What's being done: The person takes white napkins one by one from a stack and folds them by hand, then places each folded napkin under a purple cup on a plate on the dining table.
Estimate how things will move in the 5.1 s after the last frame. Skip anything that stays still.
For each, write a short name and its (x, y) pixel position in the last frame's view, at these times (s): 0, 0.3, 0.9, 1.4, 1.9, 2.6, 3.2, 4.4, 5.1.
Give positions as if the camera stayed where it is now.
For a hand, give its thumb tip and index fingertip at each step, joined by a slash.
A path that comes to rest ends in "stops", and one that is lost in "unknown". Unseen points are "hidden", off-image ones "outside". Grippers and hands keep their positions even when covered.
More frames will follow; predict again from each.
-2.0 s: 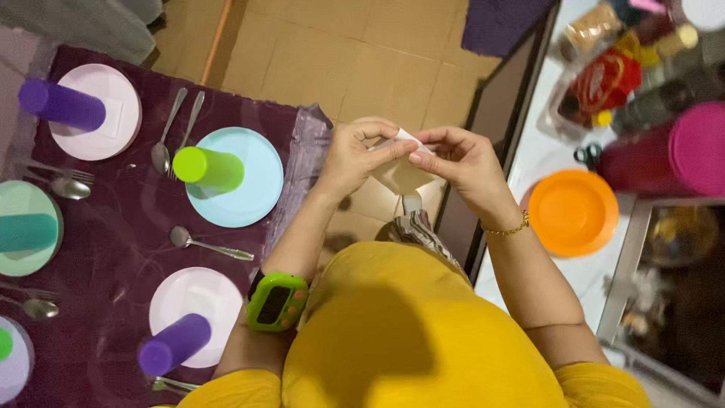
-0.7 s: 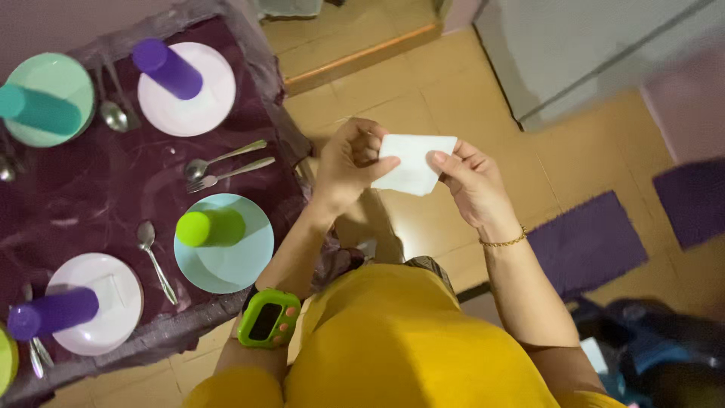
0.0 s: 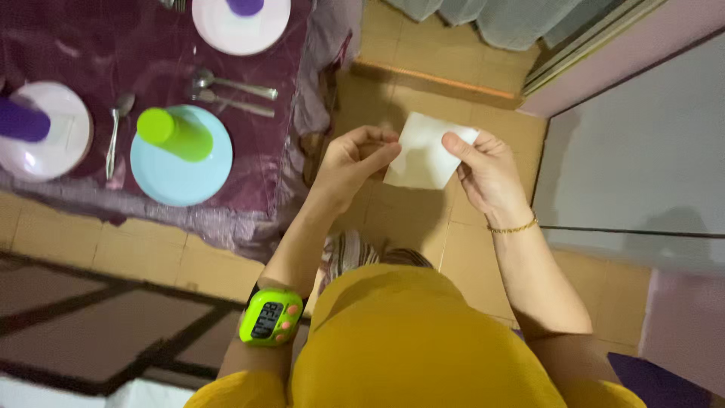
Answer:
white paper napkin: (427, 152) (417, 122) outside outside outside outside (433, 99) outside outside
left hand: (395, 149)/(397, 141) (393, 119)/(388, 120) outside outside outside outside (420, 94)/(422, 98) outside outside
right hand: (454, 139)/(447, 133) (438, 107)/(433, 105) outside outside outside outside (446, 86)/(416, 84) outside outside

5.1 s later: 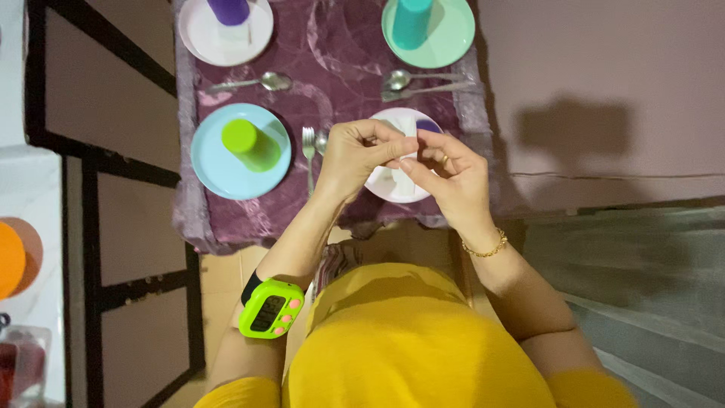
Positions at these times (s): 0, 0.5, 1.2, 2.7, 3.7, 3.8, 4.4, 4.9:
white paper napkin: (406, 156) (309, 73) (314, 18) (404, 54) (352, 182) (345, 210) (359, 294) (410, 393)
left hand: (408, 143)/(404, 146) (306, 53)/(305, 58) outside (338, 71)/(336, 62) (327, 168)/(336, 144) (325, 199)/(336, 183) (330, 281)/(340, 270) (403, 330)/(402, 321)
right hand: (406, 164)/(413, 132) (327, 70)/(323, 58) (372, 9)/(374, 5) (461, 17)/(460, 8) (376, 143)/(377, 127) (362, 183)/(363, 166) (382, 265)/(385, 246) outside

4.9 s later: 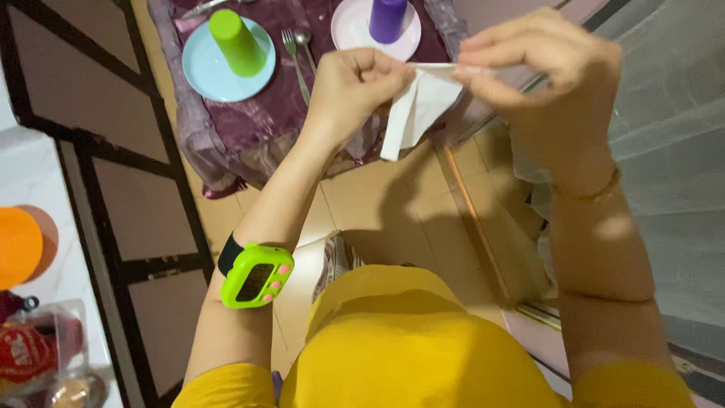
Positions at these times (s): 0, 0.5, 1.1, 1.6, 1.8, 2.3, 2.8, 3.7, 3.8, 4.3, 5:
white paper napkin: (423, 102) (503, 126) (433, 7) outside outside outside outside outside outside outside (301, 32)
left hand: (405, 75)/(403, 79) (474, 86)/(475, 85) outside outside outside outside outside outside outside outside (278, 51)/(291, 48)
right hand: (470, 64)/(469, 59) (480, 177)/(481, 174) (406, 63)/(398, 48) outside outside outside outside outside outside outside (256, 71)/(264, 36)

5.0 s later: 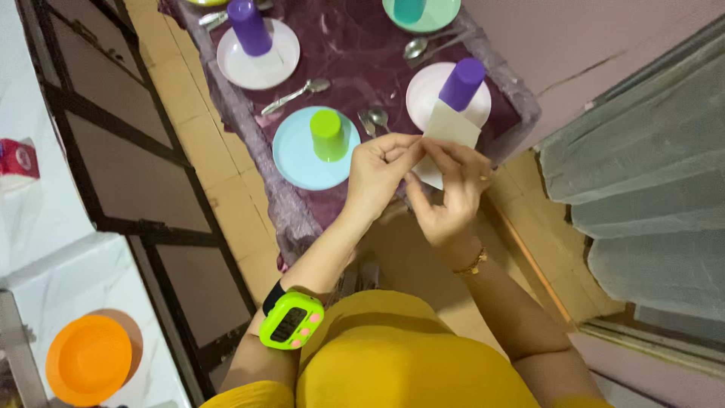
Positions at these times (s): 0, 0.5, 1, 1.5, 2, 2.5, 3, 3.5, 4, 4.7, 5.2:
white paper napkin: (450, 134) (374, 233) (207, 198) (144, 152) (126, 15) outside outside outside outside outside outside
left hand: (416, 148)/(423, 142) (357, 236)/(364, 230) (188, 188)/(196, 186) (128, 135)/(140, 133) outside outside outside outside outside outside outside
right hand: (411, 174)/(430, 147) (371, 228)/(399, 191) (220, 179)/(223, 178) (147, 138)/(153, 121) (148, 13)/outside outside outside outside outside outside outside

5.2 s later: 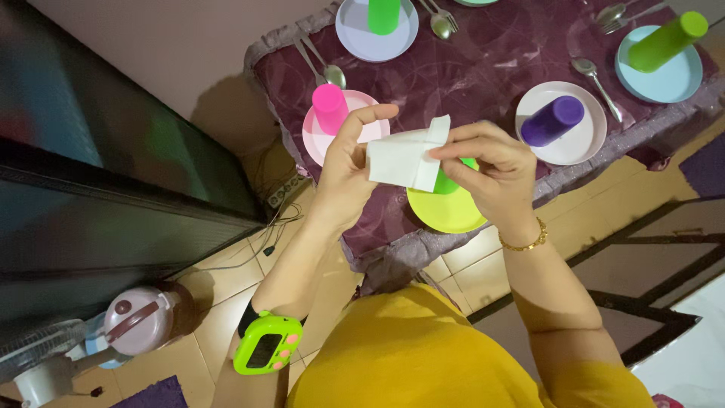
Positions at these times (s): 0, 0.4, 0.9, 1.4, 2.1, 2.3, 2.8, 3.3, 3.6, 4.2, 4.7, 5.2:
white paper napkin: (408, 156) (402, 158) (416, 166) (521, 126) (675, 75) (681, 67) (691, 19) (712, 5) outside outside outside outside
left hand: (405, 159)/(394, 110) (407, 170)/(389, 120) (425, 176)/(408, 123) (521, 150)/(523, 116) (662, 96)/(663, 73) (671, 83)/(667, 61) (685, 37)/(684, 20) outside outside outside outside outside
right hand: (444, 163)/(440, 151) (444, 166)/(438, 152) (446, 178)/(455, 140) (536, 155)/(544, 121) (690, 96)/(708, 60) (689, 88)/(706, 54) (697, 50)/(715, 28) outside outside outside outside outside

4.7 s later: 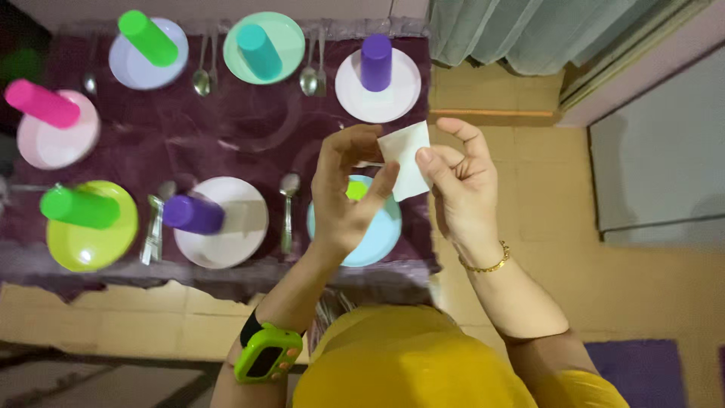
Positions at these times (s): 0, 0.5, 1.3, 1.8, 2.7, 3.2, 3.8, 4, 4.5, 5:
white paper napkin: (407, 159) (559, 147) (579, 77) outside outside outside outside outside (363, 24) (417, 174)
left hand: (398, 166)/(375, 136) (533, 163)/(518, 151) (573, 60)/(554, 42) outside outside outside outside outside (369, 14)/(358, 27) (442, 169)/(414, 192)
right hand: (428, 154)/(442, 121) (579, 161)/(599, 134) (595, 52)/(596, 43) outside outside outside outside outside (372, 12)/(360, 21) (418, 153)/(409, 157)

